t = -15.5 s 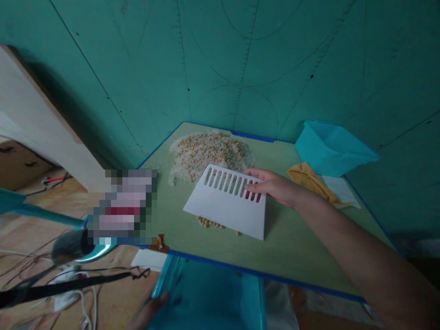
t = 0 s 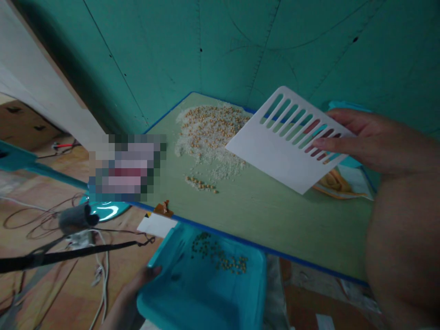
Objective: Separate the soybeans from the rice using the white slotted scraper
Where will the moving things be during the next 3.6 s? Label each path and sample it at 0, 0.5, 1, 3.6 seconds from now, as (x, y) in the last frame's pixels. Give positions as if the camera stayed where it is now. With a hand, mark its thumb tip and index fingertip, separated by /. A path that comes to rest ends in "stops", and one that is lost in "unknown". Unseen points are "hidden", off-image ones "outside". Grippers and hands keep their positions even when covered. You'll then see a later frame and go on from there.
white slotted scraper: (289, 140) (419, 31) (269, 165) (242, 174)
teal plastic tray: (206, 282) (209, 269) (212, 258) (222, 276)
right hand: (313, 148)/(306, 130) (431, 74)/outside (299, 162)/(287, 157) (258, 163)/(253, 157)

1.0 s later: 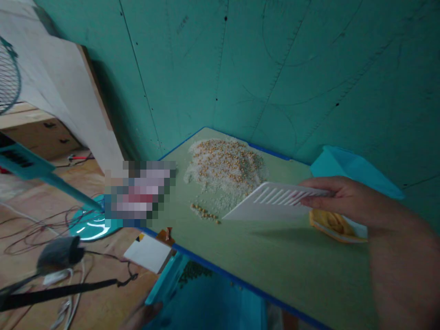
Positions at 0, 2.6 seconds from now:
white slotted scraper: (272, 202) (246, 206)
teal plastic tray: (208, 301) (218, 325)
left hand: (167, 296)/(160, 298) (173, 297)/(183, 282)
right hand: (298, 203)/(288, 196) (262, 197)/(256, 191)

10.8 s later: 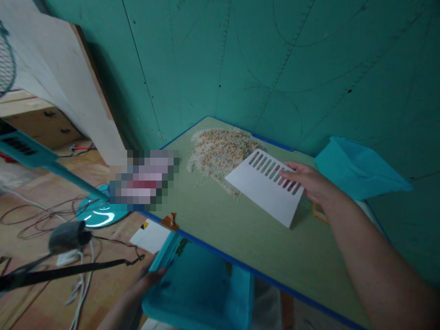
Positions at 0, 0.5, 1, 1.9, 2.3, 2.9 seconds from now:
white slotted scraper: (267, 186) (271, 196) (259, 203) (252, 148) (236, 155) (233, 161)
right hand: (278, 174)/(275, 170) (280, 181)/(275, 176) (269, 188)/(266, 185) (270, 151)/(264, 141) (250, 153)/(246, 148) (247, 159)/(243, 153)

